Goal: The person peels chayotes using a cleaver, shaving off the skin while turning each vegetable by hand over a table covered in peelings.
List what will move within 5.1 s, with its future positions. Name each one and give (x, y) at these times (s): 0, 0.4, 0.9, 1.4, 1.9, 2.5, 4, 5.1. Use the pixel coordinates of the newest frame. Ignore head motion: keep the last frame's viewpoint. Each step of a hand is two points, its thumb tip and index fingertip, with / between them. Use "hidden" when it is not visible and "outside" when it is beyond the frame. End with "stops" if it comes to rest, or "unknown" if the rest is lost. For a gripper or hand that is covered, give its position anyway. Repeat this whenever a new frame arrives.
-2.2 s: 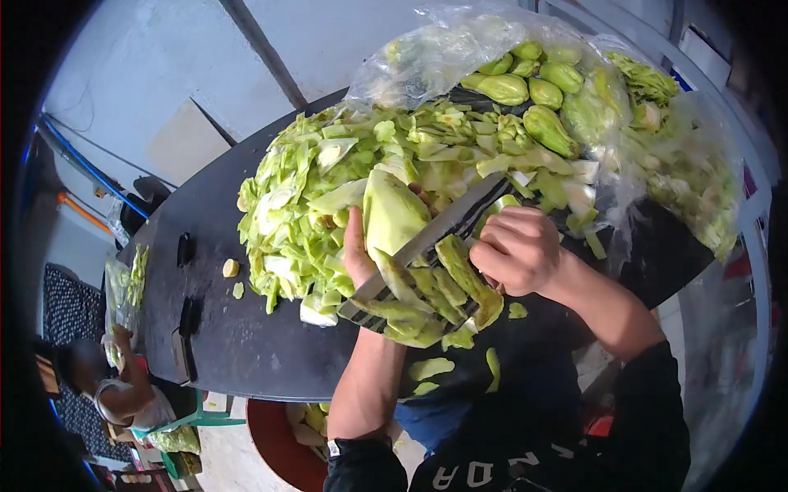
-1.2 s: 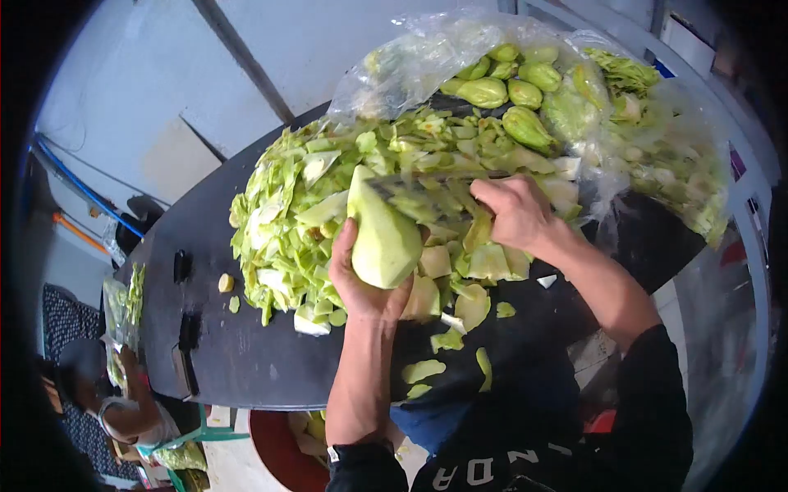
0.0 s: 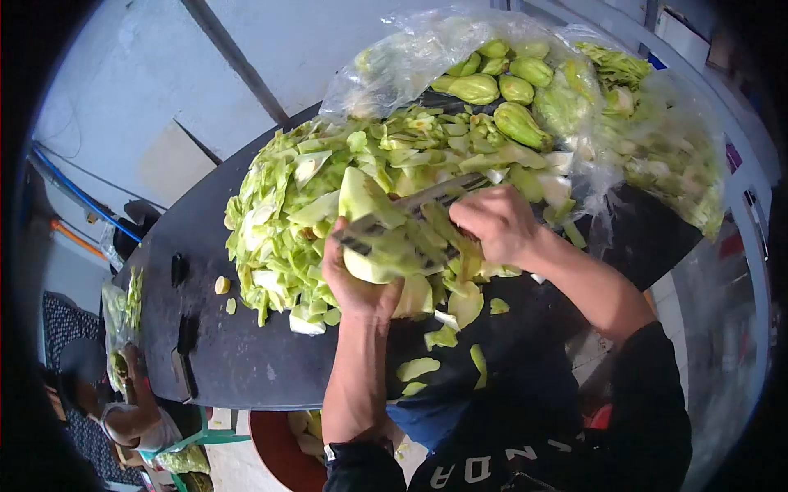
cleaver with black striped blade: (409, 229) (425, 181) (397, 266) (400, 228) (412, 205) (413, 188) (390, 271) (411, 191)
peeled pale green chayote: (373, 226) (382, 230) (366, 226) (360, 227) (372, 231) (390, 236) (354, 234) (375, 239)
left hand: (328, 227)/(367, 195) (340, 222)/(373, 195) (322, 224)/(360, 193) (322, 227)/(354, 201) (336, 225)/(361, 198) (350, 233)/(384, 201) (319, 229)/(363, 207) (333, 226)/(384, 202)
right hand: (462, 232)/(469, 224) (470, 198)/(471, 192) (452, 266)/(461, 259) (453, 235)/(464, 229) (459, 214)/(474, 208) (463, 212)/(467, 200) (444, 267)/(449, 259) (468, 209)/(470, 198)

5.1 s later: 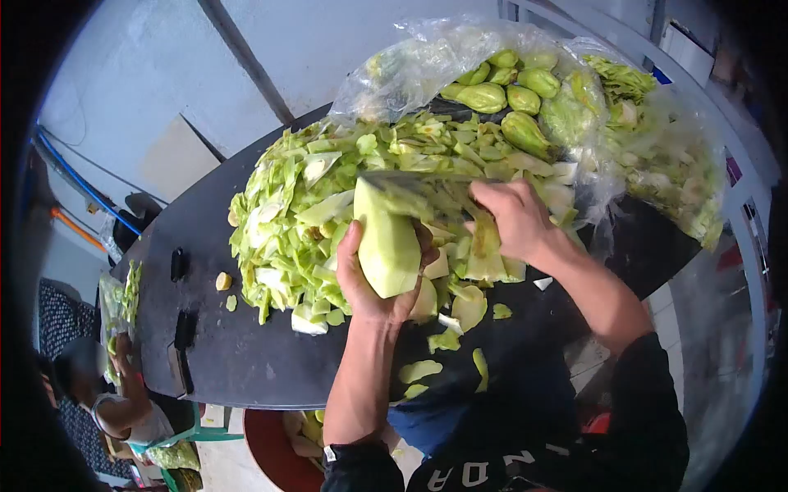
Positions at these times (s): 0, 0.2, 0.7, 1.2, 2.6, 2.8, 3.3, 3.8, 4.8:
cleaver with black striped blade: (421, 194) (417, 187) (404, 266) (400, 271) (429, 182) (414, 239) (419, 197) (453, 150) (532, 175)
peeled pale green chayote: (387, 239) (385, 237) (350, 235) (352, 237) (385, 240) (381, 235) (376, 236) (384, 230) hidden
left hand: (346, 224)/(397, 203) (344, 222)/(394, 190) (304, 226)/(350, 200) (312, 227)/(350, 196) (339, 223)/(390, 186) (336, 220)/(385, 187) (333, 220)/(375, 199) (363, 213)/(345, 192) (443, 228)/(449, 133)
right hand: (476, 214)/(478, 203) (472, 215)/(476, 203) (458, 262)/(468, 258) (452, 266)/(460, 262) (480, 208)/(483, 198) (468, 238)/(473, 228) (467, 222)/(479, 205) (504, 192)/(516, 184) (564, 207)/(569, 202)

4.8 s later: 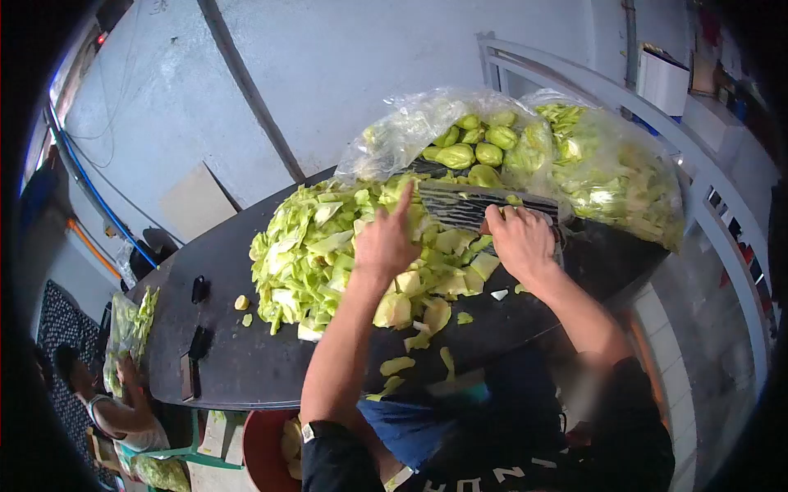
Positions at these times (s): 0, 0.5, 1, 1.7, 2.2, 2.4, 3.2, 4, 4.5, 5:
cleaver with black striped blade: (470, 205) (458, 214) (460, 220) (375, 233) (402, 245) (414, 240) (465, 212) (464, 218) (460, 224) (452, 231)
peeled pale green chayote: hidden hidden (363, 235) (369, 235) (384, 245) (397, 242) (423, 244) (427, 251) (428, 260) (442, 262)
left hand: (410, 249)/(409, 182) (424, 275)/(448, 209) (352, 209)/(351, 197) (342, 221)/(360, 211) (355, 222)/(366, 216) (368, 219)/(381, 213) (414, 243)/(416, 221) (435, 269)/(424, 234) (438, 280)/(432, 240) (448, 286)/(442, 255)
right hand: (498, 226)/(501, 221) (484, 232)/(489, 226) (466, 250)/(492, 242) (396, 268)/(406, 264) (417, 276)/(430, 277) (428, 270)/(440, 274) (468, 248)/(485, 279) (478, 268)/(471, 273) (470, 274)/(470, 278) (469, 287)/(475, 286)

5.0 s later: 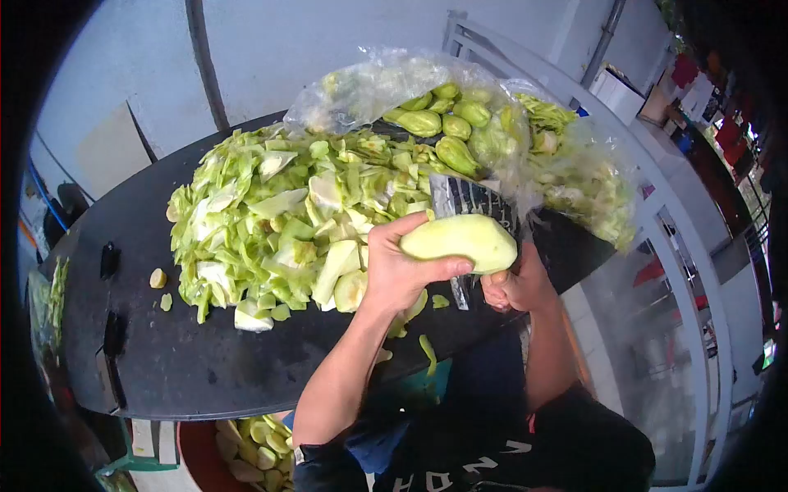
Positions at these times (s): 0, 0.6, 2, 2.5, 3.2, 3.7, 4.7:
cleaver with black striped blade: (470, 207) (429, 216) (360, 174) (400, 184) (399, 204) (397, 218) (394, 202)
peeled pale green chayote: (461, 242) (469, 238) (365, 229) (335, 224) (341, 217) (329, 215) (373, 229)
left hand: (469, 271)/(458, 234) (475, 255)/(447, 204) (336, 200)/(367, 193) (307, 200)/(334, 189) (311, 198)/(330, 182) (302, 201)/(316, 161) (348, 199)/(361, 178)
right hand: (496, 274)/(486, 271) (460, 281)/(453, 253) (370, 196)/(391, 208) (423, 181)/(428, 209) (419, 206)/(431, 221) (417, 219)/(433, 233) (414, 212)/(420, 229)

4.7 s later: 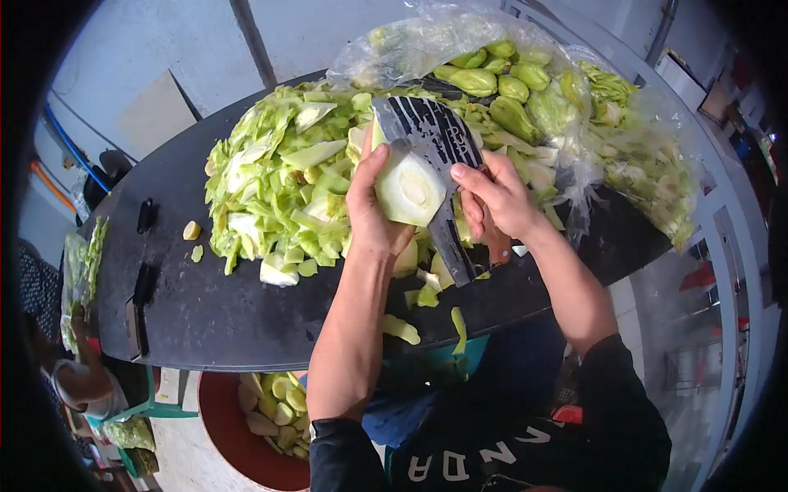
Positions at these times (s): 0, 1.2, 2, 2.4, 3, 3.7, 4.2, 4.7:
cleaver with black striped blade: (433, 154) (361, 220) (336, 184) (390, 156) (429, 153) (436, 169) (436, 165) (443, 156)
peeled pale green chayote: (408, 182) (326, 167) (334, 165) (361, 178) (350, 168) (362, 173) (377, 174) (378, 174)
left hand: (378, 146)/(398, 126) (261, 179)/(279, 137) (265, 164)/(295, 134) (300, 134)/(345, 110) (290, 140)/(341, 109) (308, 128)/(368, 113) (322, 135)/(373, 122) (318, 131)/(380, 115)
right hand: (455, 167)/(462, 187) (423, 254)/(426, 248) (396, 225)/(396, 217) (428, 172)/(440, 166) (453, 167)/(464, 172) (460, 178)/(475, 190) (456, 178)/(468, 192) (467, 170)/(480, 184)

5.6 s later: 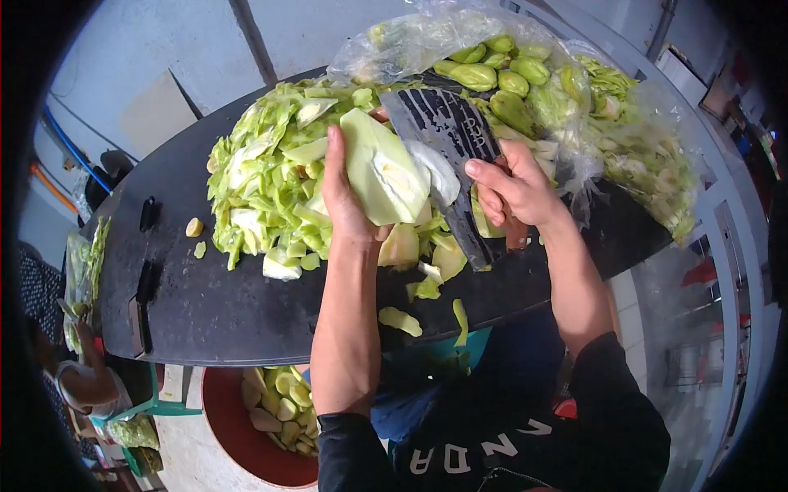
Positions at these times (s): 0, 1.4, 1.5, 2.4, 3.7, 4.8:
cleaver with black striped blade: (443, 150) (424, 147) (423, 147) (441, 105) (479, 76) (523, 105)
peeled pale green chayote: (384, 170) (389, 166) (384, 163) (354, 162) (309, 179) hidden
left hand: (322, 127)/(378, 116) (364, 126)/(394, 133) (366, 126)/(389, 132) (335, 127)/(341, 107) (252, 152)/(298, 129) (262, 224)/(219, 204)
right hand: (467, 167)/(481, 182) (444, 162)/(454, 176) (442, 163)/(453, 176) (457, 135)/(467, 148) (490, 118)/(490, 120) (534, 131)/(535, 128)

